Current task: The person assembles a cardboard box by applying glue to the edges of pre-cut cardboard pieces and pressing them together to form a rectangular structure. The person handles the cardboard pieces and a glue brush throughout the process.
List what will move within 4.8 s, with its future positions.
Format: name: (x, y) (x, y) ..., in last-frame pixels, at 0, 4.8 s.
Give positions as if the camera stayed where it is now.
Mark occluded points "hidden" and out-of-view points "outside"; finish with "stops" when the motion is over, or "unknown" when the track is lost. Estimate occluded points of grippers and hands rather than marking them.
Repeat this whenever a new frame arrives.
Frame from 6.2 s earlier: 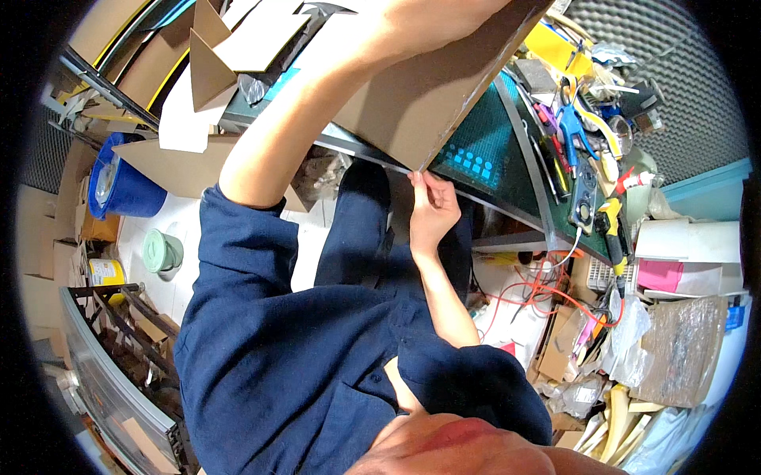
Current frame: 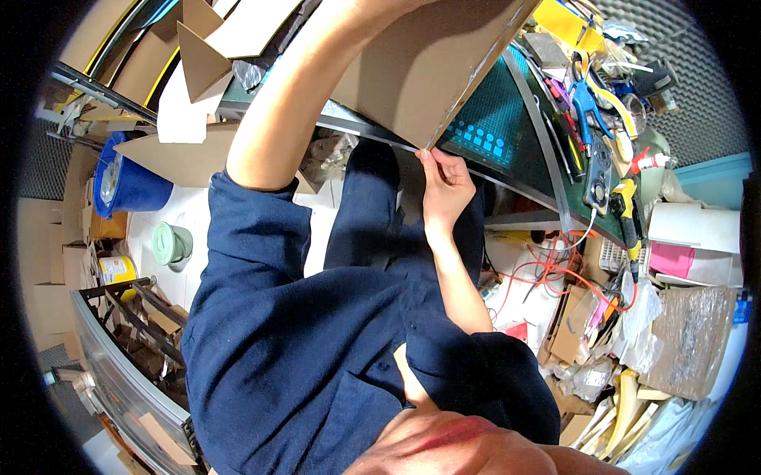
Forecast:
large brown cardboard box assembly: (428, 62) (424, 77)

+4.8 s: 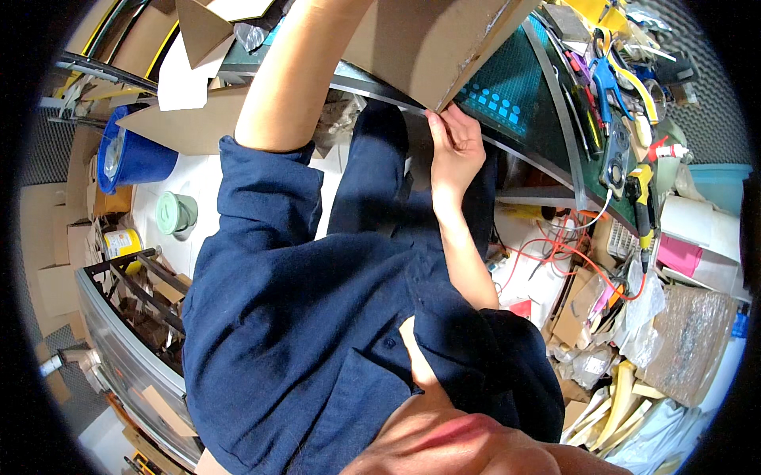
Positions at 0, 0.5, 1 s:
large brown cardboard box assembly: (434, 38) (441, 45) (430, 16)

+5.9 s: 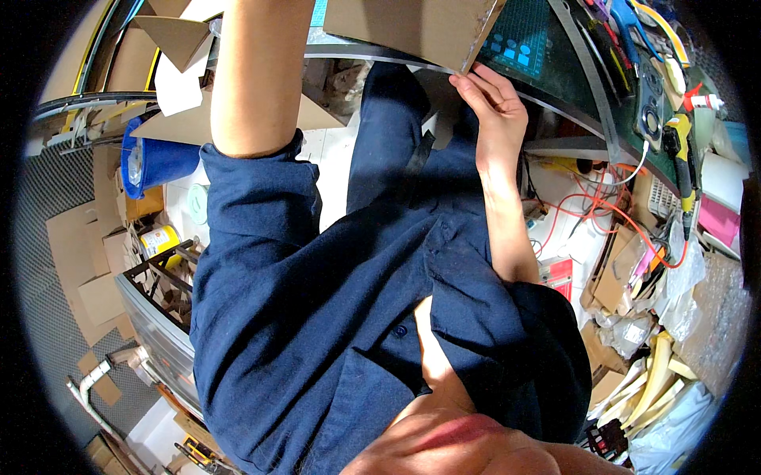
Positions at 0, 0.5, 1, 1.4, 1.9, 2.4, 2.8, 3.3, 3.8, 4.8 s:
large brown cardboard box assembly: (422, 24) (424, 13) outside outside outside outside outside outside outside outside

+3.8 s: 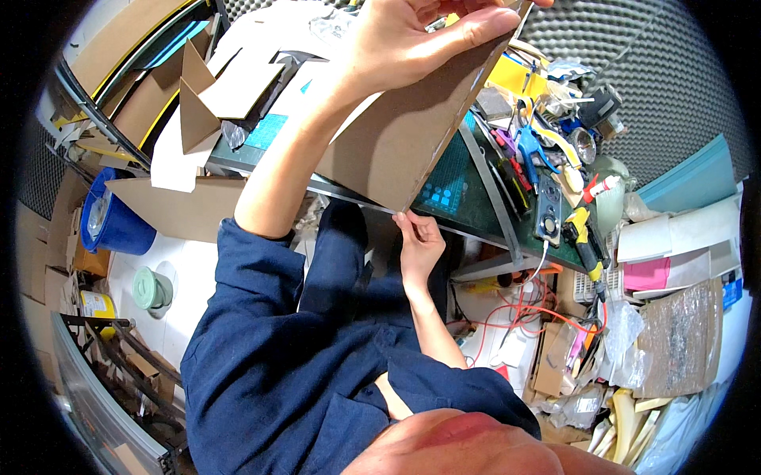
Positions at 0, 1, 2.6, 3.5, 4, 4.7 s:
large brown cardboard box assembly: (410, 131) (405, 137) (395, 152) (395, 152) (388, 140) (405, 138)

